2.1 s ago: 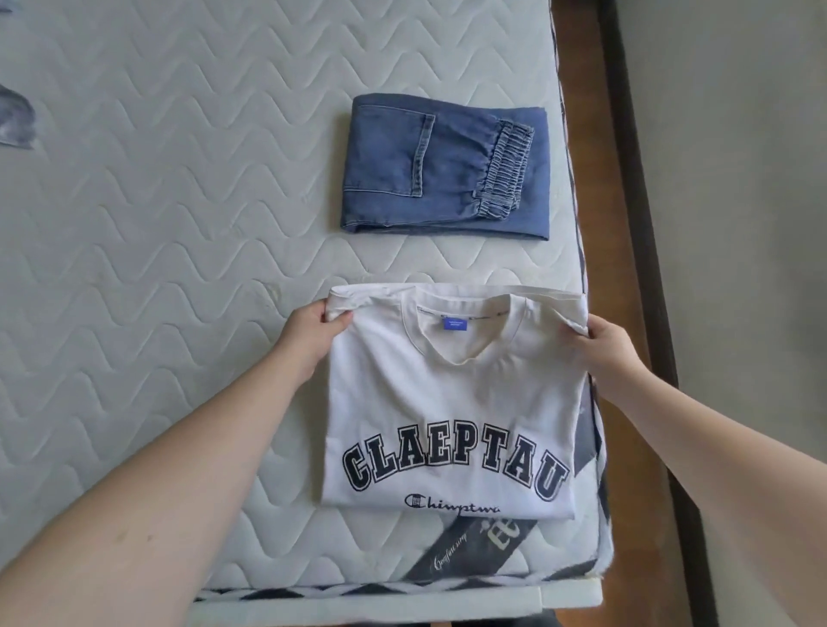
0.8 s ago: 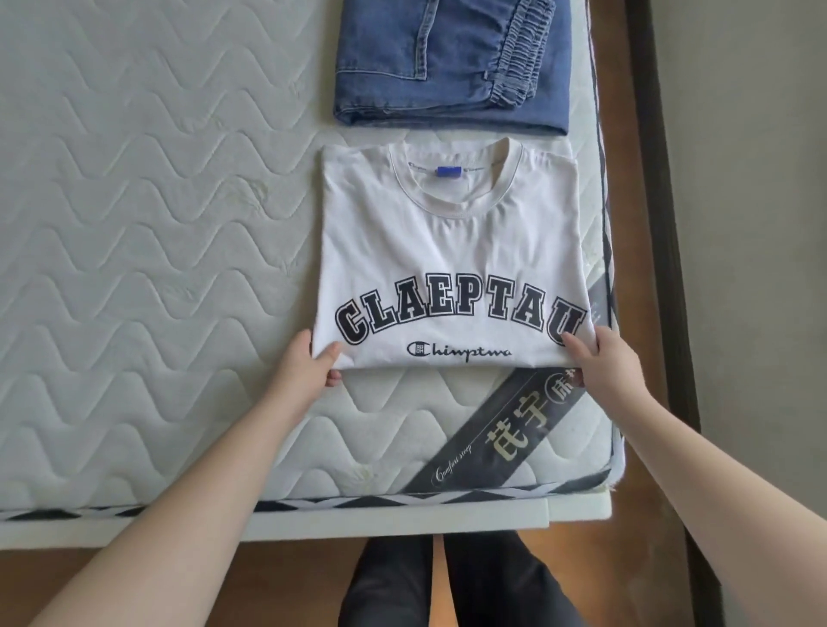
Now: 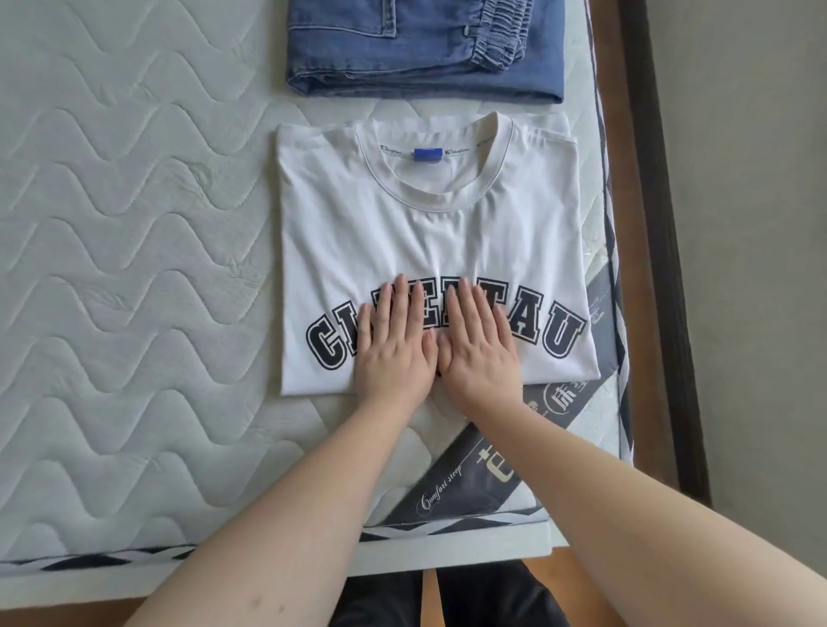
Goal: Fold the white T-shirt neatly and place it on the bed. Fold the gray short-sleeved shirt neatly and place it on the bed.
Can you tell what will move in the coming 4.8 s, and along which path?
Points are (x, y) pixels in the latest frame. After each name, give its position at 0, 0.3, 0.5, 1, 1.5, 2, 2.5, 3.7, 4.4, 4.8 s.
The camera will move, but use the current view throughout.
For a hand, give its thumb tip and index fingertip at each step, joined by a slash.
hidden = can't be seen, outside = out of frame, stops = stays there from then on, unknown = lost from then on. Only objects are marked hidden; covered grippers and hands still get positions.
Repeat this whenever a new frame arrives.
left hand: (428, 332)/(412, 286) (392, 346)/(356, 303) (396, 316)/(370, 285) (382, 192)/(349, 141) (383, 201)/(347, 155) (362, 191)/(323, 148) (432, 356)/(414, 306) unknown
right hand: (440, 332)/(455, 291) (505, 330)/(540, 289) (506, 307)/(539, 266) (467, 173)/(486, 126) (467, 183)/(493, 131) (500, 171)/(531, 134) (450, 325)/(465, 281) unknown

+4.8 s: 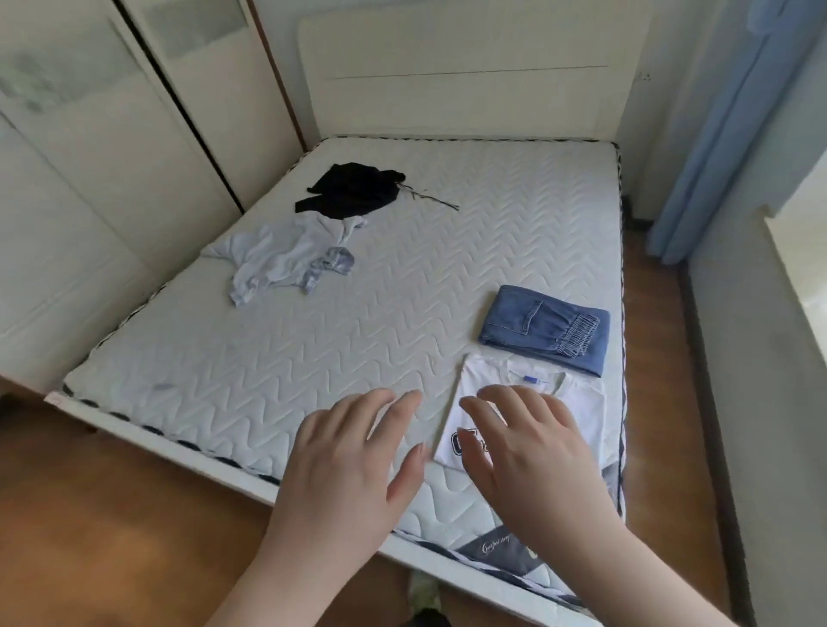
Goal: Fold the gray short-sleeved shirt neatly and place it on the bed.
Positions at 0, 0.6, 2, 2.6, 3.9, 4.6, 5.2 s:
left hand: (414, 446)/(408, 401) outside outside outside outside outside outside/(1, 194)
right hand: (474, 427)/(478, 417) (61, 584)/(93, 551) outside outside outside outside outside/(6, 200)

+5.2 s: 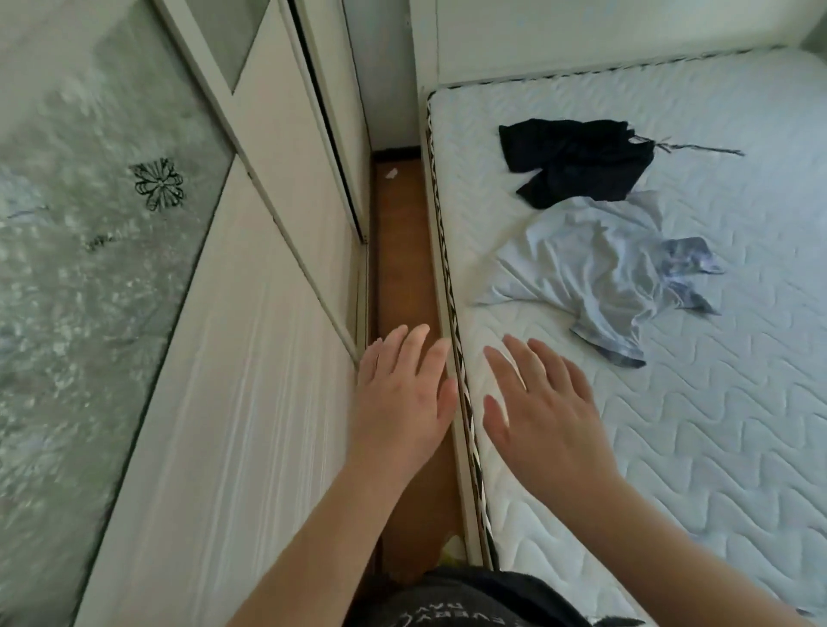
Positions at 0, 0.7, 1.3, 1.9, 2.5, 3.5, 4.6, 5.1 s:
gray short-sleeved shirt with plaid trim: (598, 265) (598, 265) (598, 265) (598, 265) (598, 265) (595, 258) (571, 227) (584, 216)
left hand: (446, 374)/(435, 342) (538, 246)/(544, 223) (556, 186)/(576, 178) (529, 184)/(547, 184) (507, 224)/(536, 221) (502, 253)/(539, 242) (606, 142)/(596, 158) (580, 157)/(643, 125)
right hand: (494, 400)/(501, 356) (569, 277)/(595, 244) (574, 223)/(605, 201) (550, 210)/(579, 193) (507, 245)/(538, 244) (537, 242)/(538, 240) (620, 155)/(625, 161) (652, 96)/(648, 94)

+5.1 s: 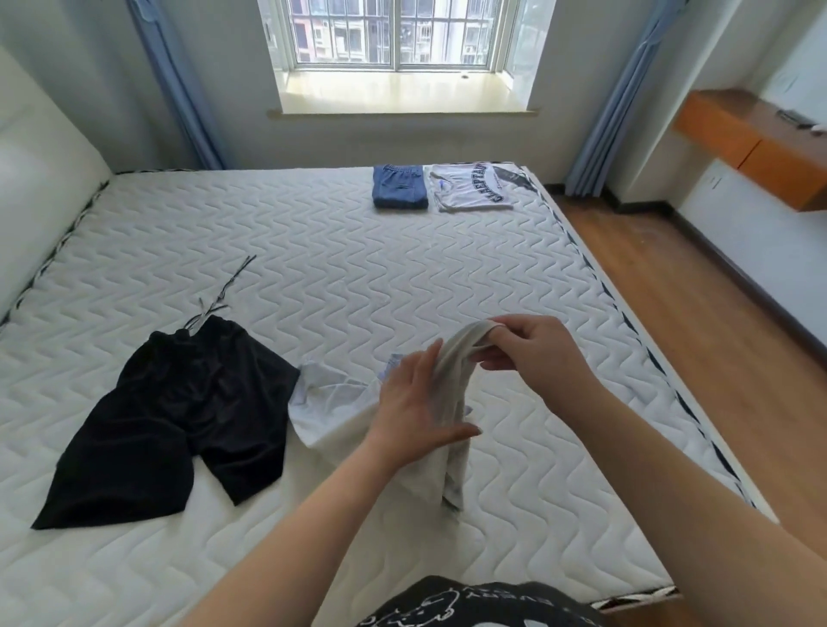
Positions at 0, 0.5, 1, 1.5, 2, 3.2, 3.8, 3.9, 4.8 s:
gray short-sleeved shirt with plaid trim: (407, 420) (433, 355) (431, 391) (420, 450) (433, 438) (444, 413) (480, 392) (479, 378) (476, 364)
left hand: (475, 424)/(434, 340) (387, 368)/(375, 332) (341, 352)/(354, 355) (416, 327)/(422, 331) (419, 344)/(426, 362) (387, 318)/(383, 328) (390, 282)/(398, 280) (374, 270)/(384, 270) (403, 300)/(382, 281)
right hand: (488, 328)/(470, 329) (524, 218)/(505, 211) (517, 287)/(494, 273) (416, 387)/(431, 401) (444, 376)/(426, 370) (593, 319)/(590, 309) (664, 295)/(656, 303) (661, 282)/(657, 298) (607, 250)/(607, 264)

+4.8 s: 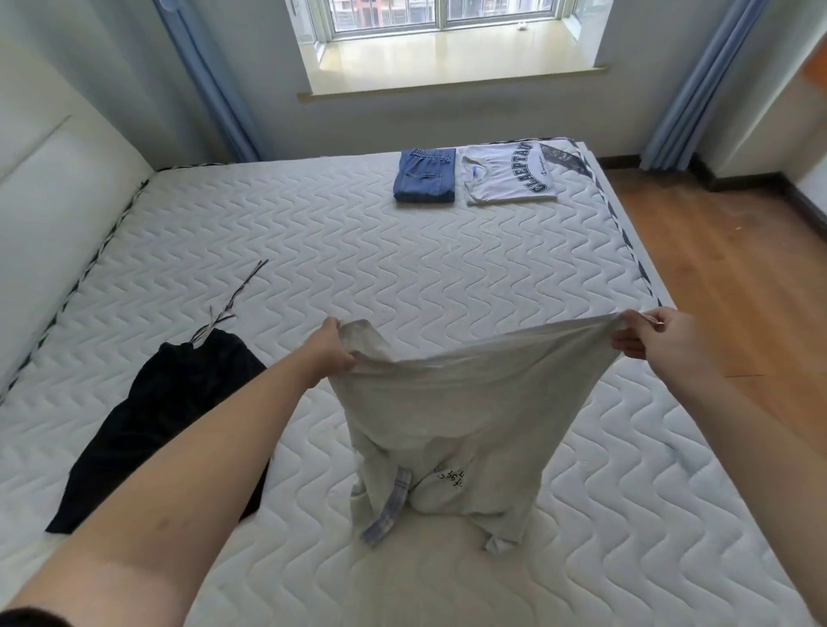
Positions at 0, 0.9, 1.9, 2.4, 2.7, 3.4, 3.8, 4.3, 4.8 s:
gray short-sleeved shirt with plaid trim: (459, 420) (448, 341) (473, 363) (472, 440) (470, 445) (476, 468) (478, 480) stops
left hand: (356, 359)/(339, 330) (285, 203)/(279, 209) (322, 440)/(336, 428) (338, 579)/(329, 566) (326, 585)/(324, 592) outside outside (383, 535)/(377, 512) (403, 422)/(399, 400)
right hand: (626, 310)/(626, 328) (656, 222)/(662, 214) (648, 428)/(642, 424) (630, 606)/(634, 607) (651, 620)/(653, 618) outside outside (549, 543)/(558, 523) (458, 431)/(464, 408)

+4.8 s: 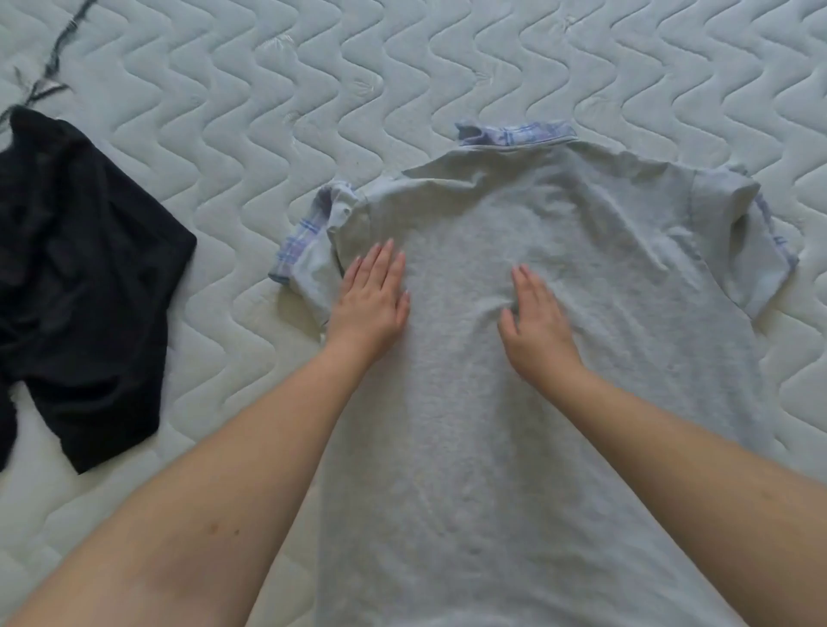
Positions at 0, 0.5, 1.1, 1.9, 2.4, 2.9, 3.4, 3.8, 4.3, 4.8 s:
gray short-sleeved shirt with plaid trim: (536, 381) (536, 381) (515, 334) (508, 332) (522, 337) (519, 325) (509, 343) (509, 343) (509, 343) (485, 328)
left hand: (403, 290)/(395, 251) (413, 297)/(411, 256) (367, 206)/(379, 187) (271, 203)/(244, 247) (384, 179)/(366, 187) (375, 190)/(347, 198) (372, 284)/(358, 253) (370, 301)/(358, 263) (357, 288)/(346, 261) (285, 259)/(276, 250)
right hand: (508, 307)/(519, 264) (439, 204)/(445, 165) (432, 214)/(426, 186) (433, 215)/(428, 186) (434, 215)/(442, 175) (431, 217)/(431, 183) (432, 216)/(432, 182) (432, 212)/(431, 175) (360, 237)/(354, 195) (356, 241)/(354, 204)

